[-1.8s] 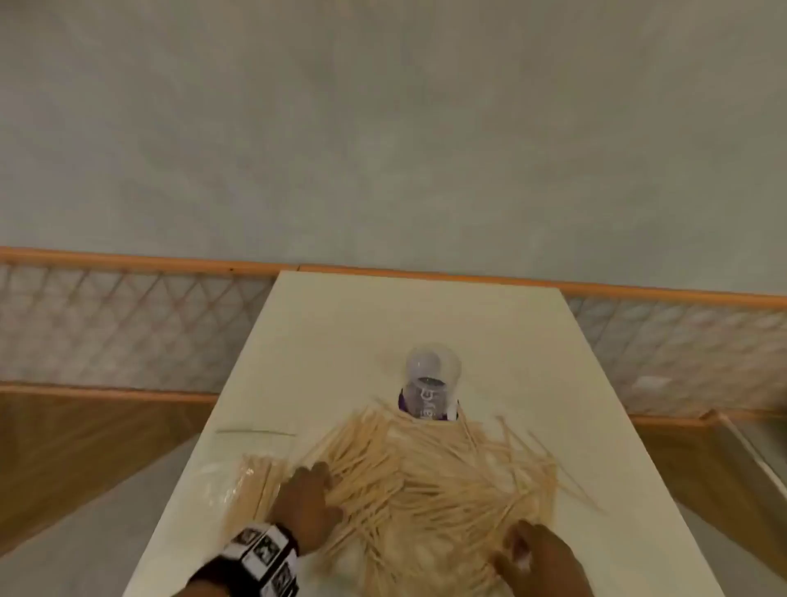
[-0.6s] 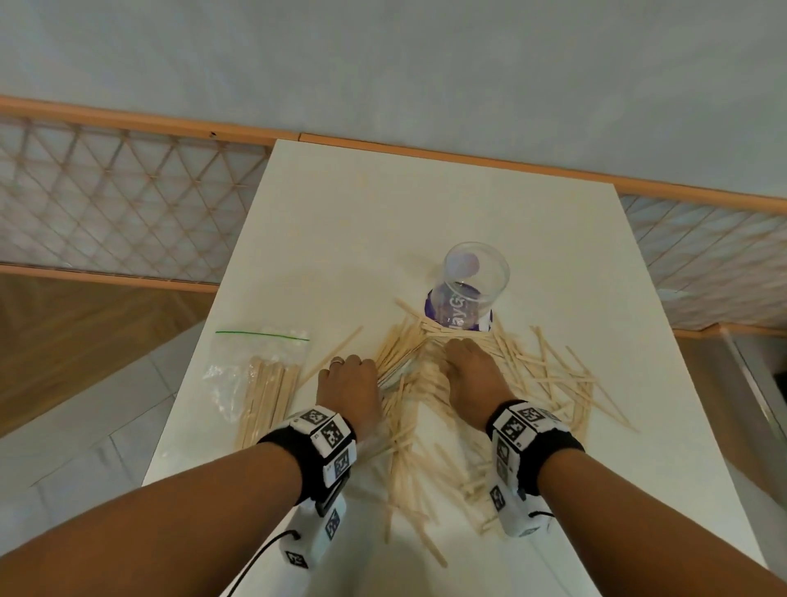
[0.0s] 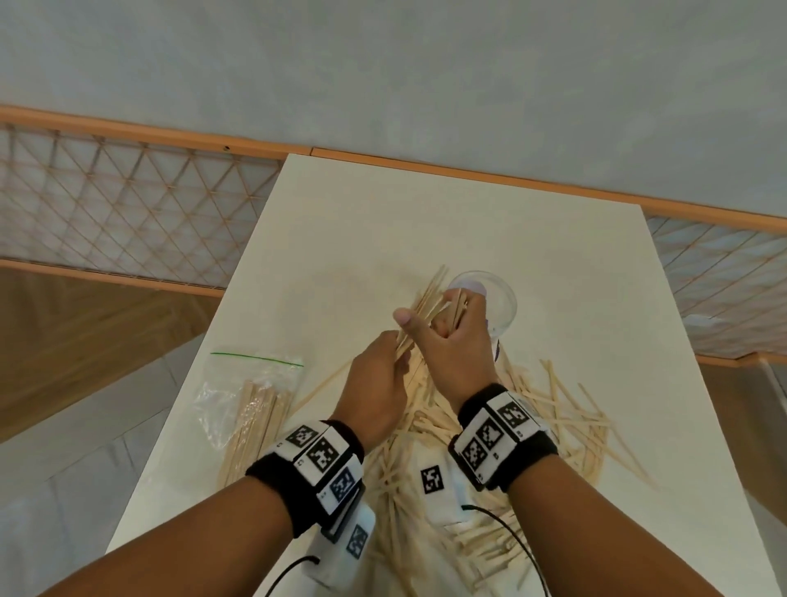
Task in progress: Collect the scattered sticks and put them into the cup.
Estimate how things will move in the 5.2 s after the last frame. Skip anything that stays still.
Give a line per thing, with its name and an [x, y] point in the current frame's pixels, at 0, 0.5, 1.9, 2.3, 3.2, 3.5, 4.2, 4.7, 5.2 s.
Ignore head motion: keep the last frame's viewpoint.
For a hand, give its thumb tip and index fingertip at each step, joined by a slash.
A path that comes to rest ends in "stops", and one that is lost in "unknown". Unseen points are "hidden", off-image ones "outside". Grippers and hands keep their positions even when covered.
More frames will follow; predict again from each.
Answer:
bunch of wooden sticks: [427, 310] [444, 308] [484, 295] [484, 295] [484, 295] [484, 295] [484, 295] hidden hidden
bunch of wooden sticks: hidden hidden hidden hidden [417, 325] [423, 321] [455, 293] [514, 264] [470, 310]
left hand: [399, 351]/[410, 357] [427, 365]/[431, 368] [417, 414]/[383, 374] [393, 393]/[383, 379] [400, 327]/[408, 323] [419, 325]/[421, 317] [439, 395]/[429, 379] [405, 420]/[368, 368] [384, 434]/[355, 399]
right hand: [397, 308]/[440, 295] [437, 273]/[423, 313] [425, 323]/[428, 320] [444, 401]/[456, 376] [397, 319]/[412, 349] [411, 297]/[406, 340] [424, 261]/[442, 303] [533, 177]/[526, 248] [483, 261]/[487, 261]

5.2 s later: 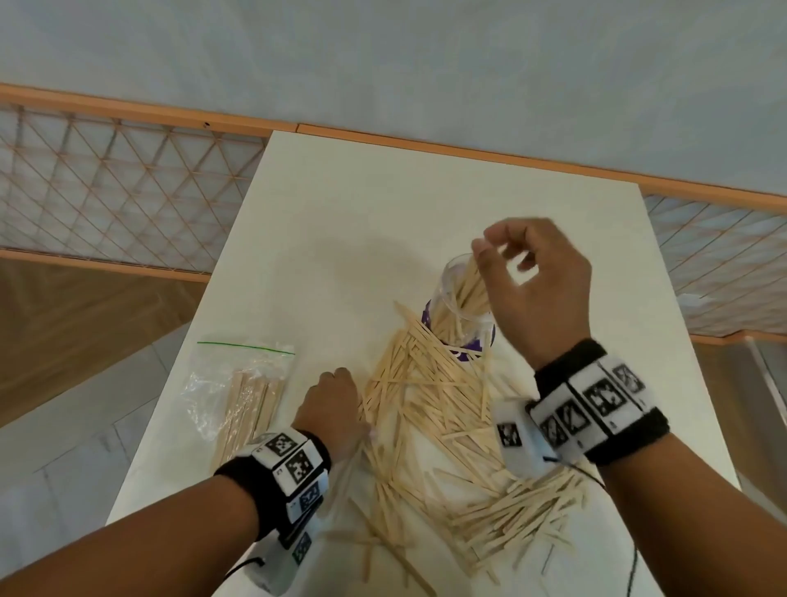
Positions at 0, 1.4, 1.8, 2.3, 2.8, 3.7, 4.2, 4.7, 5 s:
bunch of wooden sticks: hidden [397, 328] [394, 310] [451, 257] [462, 266] [449, 274] [488, 251] [507, 233] [467, 283]
left hand: [378, 421]/[349, 387] [398, 298]/[369, 298] [384, 279]/[392, 274] [449, 406]/[438, 343] [428, 369]/[430, 372] [458, 360]/[466, 329] [444, 383]/[431, 361] [395, 396]/[394, 344] [412, 397]/[398, 325]
right hand: [481, 243]/[485, 244] [397, 351]/[403, 354] [378, 331]/[389, 327] [427, 218]/[445, 264] [433, 237]/[432, 290] [398, 264]/[411, 245] [463, 208]/[468, 261] [471, 202]/[482, 249] [492, 224]/[490, 208]

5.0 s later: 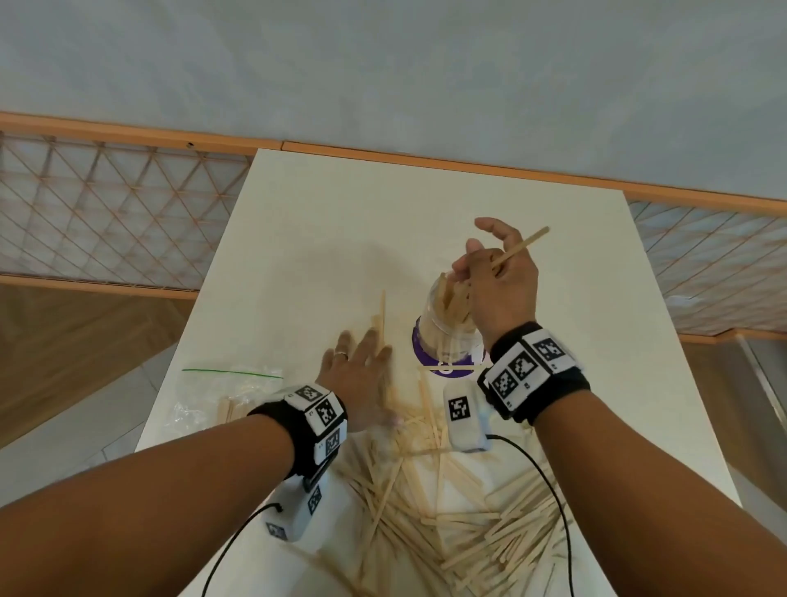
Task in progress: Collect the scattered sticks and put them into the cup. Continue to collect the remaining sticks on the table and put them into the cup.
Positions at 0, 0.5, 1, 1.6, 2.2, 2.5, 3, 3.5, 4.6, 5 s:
bunch of wooden sticks: hidden hidden [512, 539] [498, 542] [490, 505] [470, 493] [456, 473] [439, 438] [583, 223] [462, 308]
left hand: [405, 418]/[389, 343] [380, 519]/[386, 410] outside/[407, 516] outside/[397, 541] outside/[451, 471] [459, 531]/[452, 472] [442, 479]/[449, 464] [446, 445]/[440, 422] [441, 414]/[432, 390] [380, 426]/[349, 382]
right hand: [478, 242]/[475, 226] [465, 260]/[465, 247] [569, 419]/[593, 395] outside/[550, 534] [526, 561]/[529, 547] [499, 571]/[481, 461] [471, 487]/[461, 461] [452, 457]/[449, 438] [583, 131]/[575, 215] [463, 242]/[473, 256]

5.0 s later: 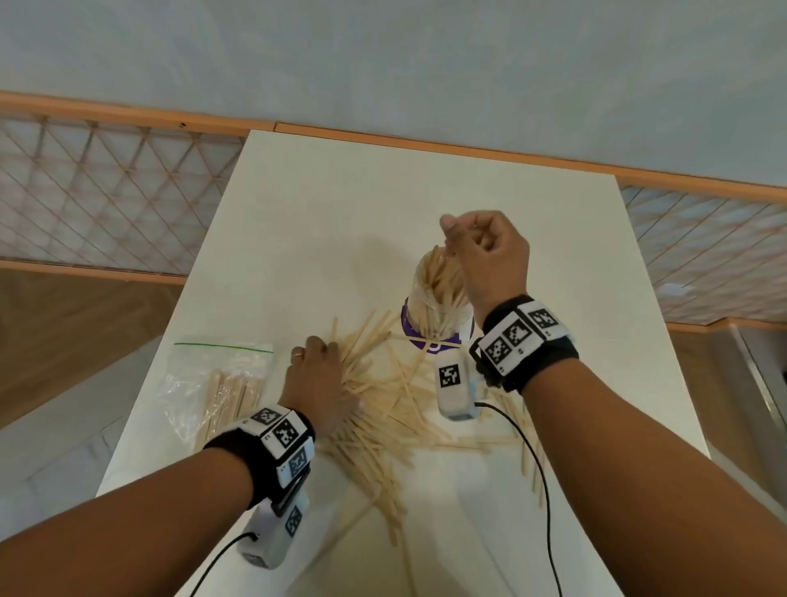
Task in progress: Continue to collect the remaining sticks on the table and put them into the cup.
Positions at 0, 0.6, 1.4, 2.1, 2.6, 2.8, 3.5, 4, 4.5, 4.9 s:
bunch of wooden sticks: hidden [401, 404] [395, 391] [390, 387] [388, 386] [379, 377] [401, 370] [410, 353] [403, 347] [416, 312]
left hand: [366, 399]/[337, 357] [365, 496]/[362, 407] [382, 436]/[365, 393] [377, 446]/[356, 381] [385, 414]/[366, 374] [354, 411]/[349, 367] [360, 410]/[348, 315] [438, 380]/[408, 359] [425, 342]/[413, 350] [442, 307]/[418, 277]
right hand: [446, 215]/[456, 230] [488, 394]/[505, 387] [417, 434]/[421, 384] [404, 437]/[422, 363] [401, 416]/[406, 387] [399, 407]/[411, 388] [414, 391]/[430, 387] [407, 378]/[418, 343] [395, 359]/[407, 366] [402, 323]/[402, 328]

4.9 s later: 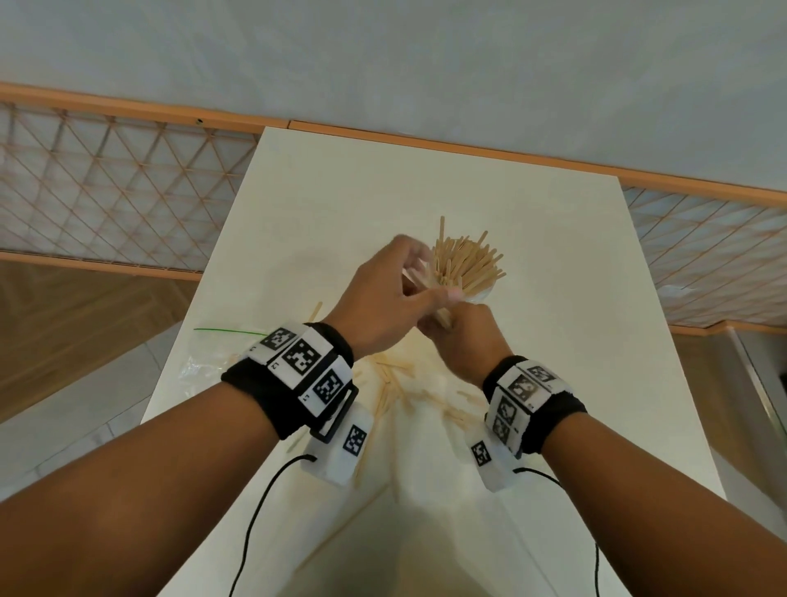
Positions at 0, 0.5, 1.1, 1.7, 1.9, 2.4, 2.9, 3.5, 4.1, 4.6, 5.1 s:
bunch of wooden sticks: [430, 298] [516, 232] [494, 252] [457, 264] hidden hidden hidden hidden hidden hidden hidden
bunch of wooden sticks: hidden hidden hidden [428, 396] [428, 396] [407, 391] [402, 384] [406, 387] [391, 363] [402, 384] [380, 386]
left hand: [458, 290]/[435, 263] [495, 374]/[469, 346] [447, 377]/[426, 348] [416, 398]/[375, 317] [423, 416]/[388, 328] [381, 510]/[387, 389] [359, 467]/[335, 356] [391, 428]/[372, 399] [361, 324]/[354, 285] [355, 341]/[358, 323] [320, 346]/[313, 324]
right hand: [417, 308]/[416, 315] [482, 194]/[486, 252] [478, 192]/[482, 255] [469, 214]/[491, 189] [490, 213]/[470, 207] [443, 235]/[440, 222] [527, 290]/[529, 270] [437, 426]/[440, 418] [385, 401]/[399, 351] [430, 458]/[463, 419] [394, 456]/[428, 412]

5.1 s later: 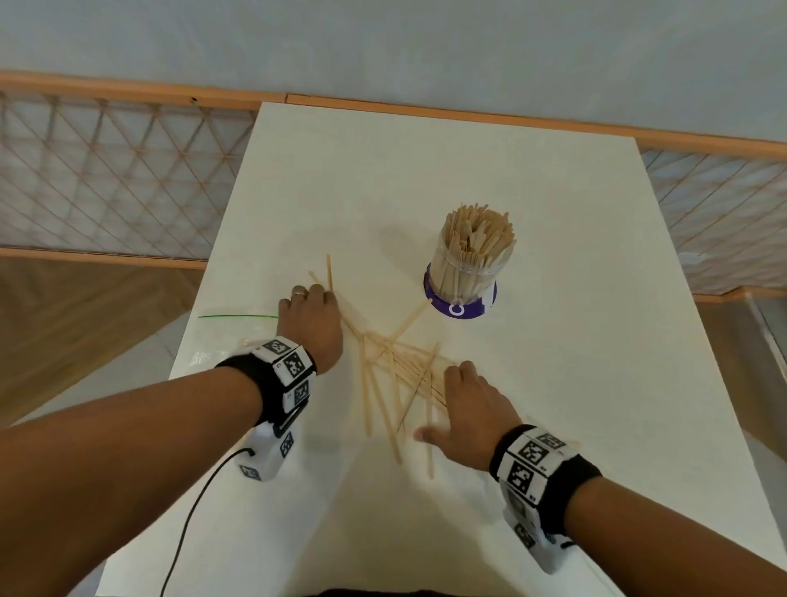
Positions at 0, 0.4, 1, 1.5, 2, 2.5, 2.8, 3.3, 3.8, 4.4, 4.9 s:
bunch of wooden sticks: [396, 363] [405, 383] [404, 386] [458, 386] [418, 393] [427, 392] [424, 392] [420, 387] [421, 359] [423, 344] [539, 346]
left hand: [333, 326]/[324, 304] [386, 343]/[389, 325] [408, 421]/[394, 325] [437, 416]/[433, 345] [383, 447]/[388, 345] [418, 392]/[415, 378] [427, 393]/[417, 384] [409, 388]/[409, 380] [397, 363]/[410, 356] [407, 344]/[401, 335] [369, 430]/[346, 375]
right hand: [414, 432]/[446, 388] [437, 392]/[427, 375] [420, 390]/[413, 362] [524, 389]/[511, 387] [417, 439]/[451, 345] [429, 411]/[437, 392] [444, 401]/[438, 389] [436, 395]/[432, 386] [416, 381]/[420, 366] [416, 346]/[434, 360] [516, 360]/[549, 380]

